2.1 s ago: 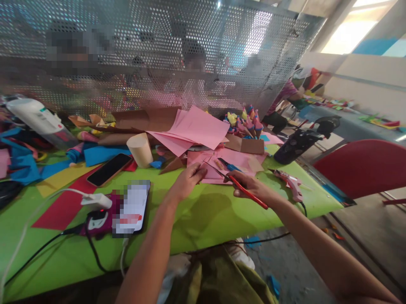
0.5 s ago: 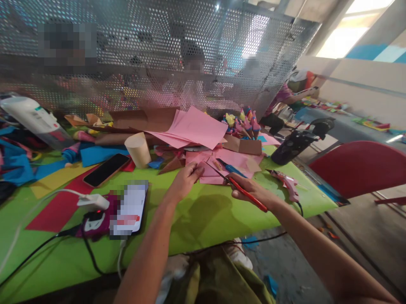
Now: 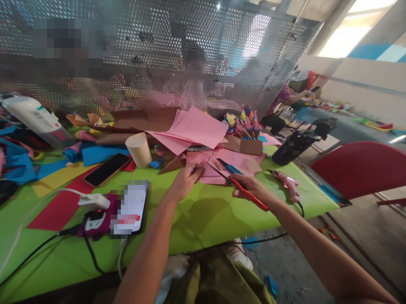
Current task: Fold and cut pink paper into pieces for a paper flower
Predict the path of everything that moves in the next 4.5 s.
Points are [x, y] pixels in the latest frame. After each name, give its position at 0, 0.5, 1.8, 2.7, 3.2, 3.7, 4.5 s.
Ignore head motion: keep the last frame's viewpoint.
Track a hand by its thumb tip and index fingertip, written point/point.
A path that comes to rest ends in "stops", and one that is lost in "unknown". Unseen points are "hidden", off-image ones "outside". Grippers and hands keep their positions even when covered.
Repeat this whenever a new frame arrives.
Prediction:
red and yellow scissors: [235, 182] [234, 181] [237, 182] [237, 183] [237, 183] [243, 173] hidden
left hand: [204, 169]/[199, 175] [206, 169]/[199, 177] [203, 165]/[197, 174] [202, 166]/[197, 174] [202, 167]/[197, 174] [201, 164]/[196, 173] [196, 164]/[195, 168]
right hand: [228, 194]/[225, 188] [228, 194]/[226, 188] [234, 194]/[228, 188] [232, 194]/[227, 189] [229, 195]/[229, 190] [236, 175]/[236, 170] [220, 153]/[213, 152]

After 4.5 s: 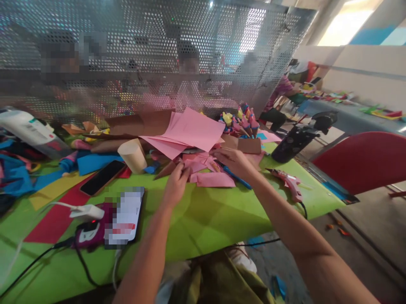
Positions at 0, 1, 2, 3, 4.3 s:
folded pink paper piece: [193, 166] [197, 171] [203, 174] [201, 172] [186, 164]
left hand: [190, 169]/[190, 173] [191, 171]/[192, 176] [200, 173]/[201, 176] [197, 169]/[198, 175] [176, 161]/[177, 160]
right hand: [215, 156]/[208, 155] [204, 172]/[212, 174] [205, 172]/[205, 175] [203, 171]/[204, 175] [205, 179]/[207, 178]

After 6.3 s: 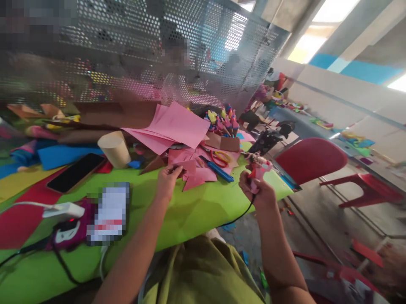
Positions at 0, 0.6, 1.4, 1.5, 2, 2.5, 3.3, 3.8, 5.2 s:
pink hot glue gun: [259, 167] [207, 172] [204, 172] [204, 172] [206, 171] [207, 170] [212, 169] [213, 169] [215, 167]
right hand: [250, 177]/[244, 171] [203, 181]/[201, 184] [199, 180]/[206, 188] [199, 180]/[206, 188] [201, 179]/[207, 188] [202, 179]/[209, 188] [205, 177]/[214, 187] [207, 176]/[213, 187] [208, 174]/[214, 185]

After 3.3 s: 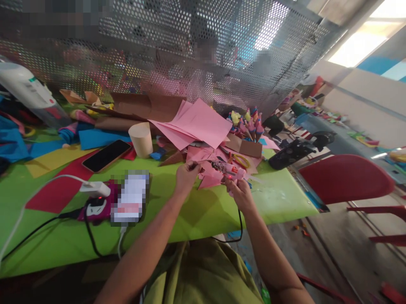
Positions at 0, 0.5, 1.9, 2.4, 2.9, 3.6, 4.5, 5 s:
pink hot glue gun: [234, 171] [235, 171] [237, 170] [264, 172] [287, 181] [284, 184] stops
folded pink paper piece: [206, 168] [206, 167] [206, 166] [204, 164] [201, 160] [198, 159] [199, 160] [202, 164]
pink paper cutout: [208, 182] [208, 182] [208, 182] [208, 182] [208, 182] [209, 180] [208, 196] [225, 178]
left hand: [202, 164]/[202, 168] [203, 164]/[202, 167] [202, 163]/[201, 166] [201, 161]/[198, 163] [198, 159]/[194, 159] [194, 158]/[192, 159] [195, 159]/[193, 161] [198, 161]/[197, 163]
right hand: [224, 178]/[231, 190] [225, 177]/[230, 190] [228, 176]/[231, 188] [261, 174]/[251, 179] [283, 176]/[285, 186] [211, 179]/[213, 176] [209, 197]/[213, 191] [224, 177]/[223, 169]

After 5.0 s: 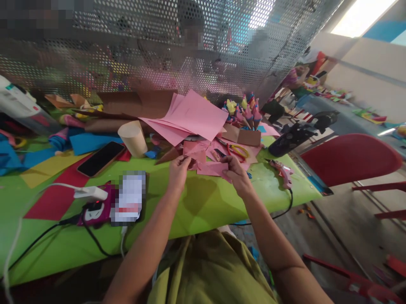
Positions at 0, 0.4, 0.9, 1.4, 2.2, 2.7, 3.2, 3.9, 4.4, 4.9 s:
folded pink paper piece: [198, 159] [201, 160] [204, 162] [205, 163] stops
pink paper cutout: [222, 171] [217, 167] stops
left hand: [193, 156]/[193, 158] [197, 157]/[195, 160] [202, 161]/[202, 163] [202, 162]/[203, 166] [205, 161]/[205, 163] stops
right hand: [221, 170]/[220, 162] [212, 166]/[218, 162] [212, 162]/[216, 162] stops

